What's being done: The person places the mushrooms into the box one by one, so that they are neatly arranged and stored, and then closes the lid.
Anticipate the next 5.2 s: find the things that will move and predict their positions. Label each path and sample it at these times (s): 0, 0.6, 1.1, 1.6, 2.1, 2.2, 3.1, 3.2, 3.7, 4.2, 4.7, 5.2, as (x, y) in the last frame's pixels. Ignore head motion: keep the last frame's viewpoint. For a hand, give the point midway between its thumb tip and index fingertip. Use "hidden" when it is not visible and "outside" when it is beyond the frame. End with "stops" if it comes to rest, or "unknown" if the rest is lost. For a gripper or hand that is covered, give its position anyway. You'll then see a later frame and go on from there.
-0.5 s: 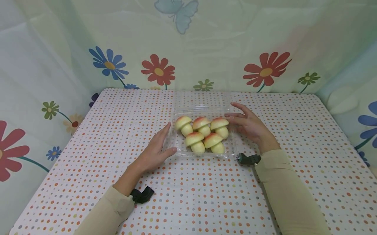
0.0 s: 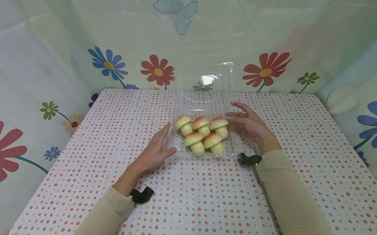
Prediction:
clear plastic box lid: (203, 86) (203, 83) (203, 85) (203, 96) (203, 101) (203, 105) (203, 118) (202, 119) (203, 123) (202, 127) (202, 129) (201, 130)
right hand: (238, 109) (239, 109) (238, 111) (243, 108) (244, 108) (244, 108) (240, 115) (241, 115) (243, 117) (243, 119) (244, 127) (244, 135)

